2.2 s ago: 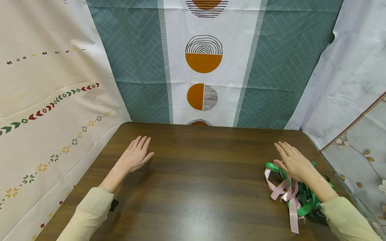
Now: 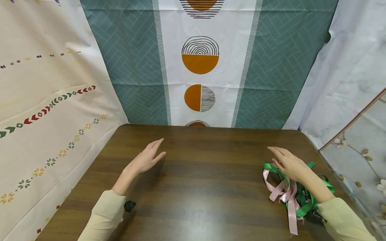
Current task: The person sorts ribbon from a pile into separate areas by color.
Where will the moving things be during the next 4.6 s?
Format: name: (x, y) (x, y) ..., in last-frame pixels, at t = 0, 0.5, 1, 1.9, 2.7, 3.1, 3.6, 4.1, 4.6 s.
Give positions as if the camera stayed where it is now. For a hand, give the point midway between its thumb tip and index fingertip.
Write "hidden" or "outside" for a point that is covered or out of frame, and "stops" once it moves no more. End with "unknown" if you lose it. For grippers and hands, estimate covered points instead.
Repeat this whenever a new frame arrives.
bright green satin ribbon: (303, 209) (303, 209) (303, 209) (303, 209) (303, 209) (304, 208) (301, 204) (292, 196) (279, 179)
left hand: (162, 145) (171, 146) (180, 151) (199, 158) (222, 166) (232, 172) (241, 169) (259, 151) (256, 151)
right hand: (269, 154) (268, 156) (270, 156) (270, 162) (269, 169) (272, 169) (269, 159) (269, 149) (260, 145)

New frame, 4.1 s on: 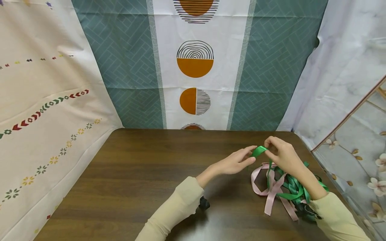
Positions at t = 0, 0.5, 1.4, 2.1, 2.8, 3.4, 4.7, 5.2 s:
bright green satin ribbon: (288, 196) (275, 180) (249, 136) (215, 137) (203, 141) (205, 142) (205, 150) (205, 150)
left hand: (255, 153) (251, 153) (187, 135) (147, 134) (137, 143) (135, 142) (136, 147) (132, 145)
right hand: (264, 150) (256, 147) (258, 135) (260, 138) (262, 141) (269, 142) (270, 153) (272, 150)

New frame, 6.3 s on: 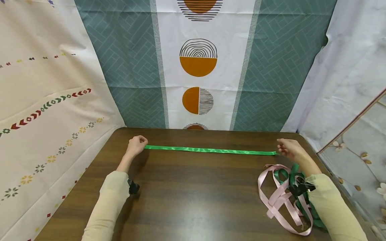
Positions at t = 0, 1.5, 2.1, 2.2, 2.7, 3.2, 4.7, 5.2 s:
left hand: (144, 141) (151, 146) (154, 150) (155, 151) (159, 154) (164, 155) (185, 164) (197, 168)
right hand: (275, 142) (264, 147) (263, 149) (264, 150) (264, 150) (265, 150) (281, 173) (281, 171)

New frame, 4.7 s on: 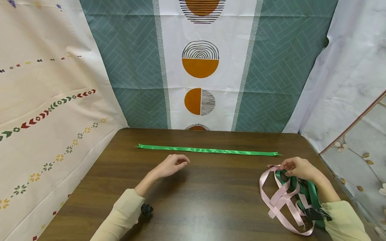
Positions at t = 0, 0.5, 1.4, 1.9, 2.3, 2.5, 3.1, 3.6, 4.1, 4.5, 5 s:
dark green satin ribbon: (283, 176) (282, 175) (281, 172) (274, 166) (263, 164) (255, 165) (241, 157) (226, 153) (222, 146) (221, 144) (214, 144)
left hand: (187, 164) (199, 168) (211, 172) (227, 170) (244, 166) (248, 161) (237, 162) (219, 157) (200, 152) (183, 150) (165, 148)
right hand: (282, 174) (282, 172) (279, 166) (274, 157) (262, 161) (252, 163) (254, 150) (268, 141) (272, 138) (272, 138) (266, 140)

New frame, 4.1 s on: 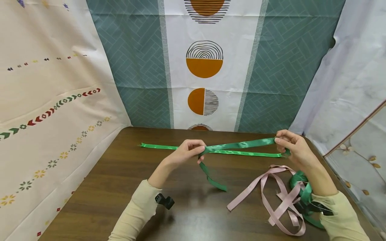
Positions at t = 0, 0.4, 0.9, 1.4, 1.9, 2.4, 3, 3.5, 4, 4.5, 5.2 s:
dark green satin ribbon: (226, 147) (224, 144) (217, 144) (214, 151) (212, 154) stops
left hand: (203, 152) (186, 149) (168, 148) (160, 151) (155, 153) (152, 152) (151, 153) (150, 152) (147, 152) (146, 152) (151, 152)
right hand: (276, 139) (276, 139) (270, 141) (264, 148) (263, 155) (264, 158) (267, 160) (270, 161) (272, 159) (274, 153) (277, 155)

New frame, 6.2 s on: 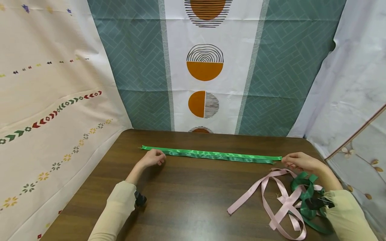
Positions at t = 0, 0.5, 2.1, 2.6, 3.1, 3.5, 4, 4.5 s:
dark green satin ribbon: (306, 191) (306, 191) (306, 191) (305, 190) (304, 189) (290, 181) (273, 174) (264, 165)
left hand: (163, 158) (168, 158) (180, 159) (189, 161) (207, 163) (232, 160) (240, 157) (188, 151)

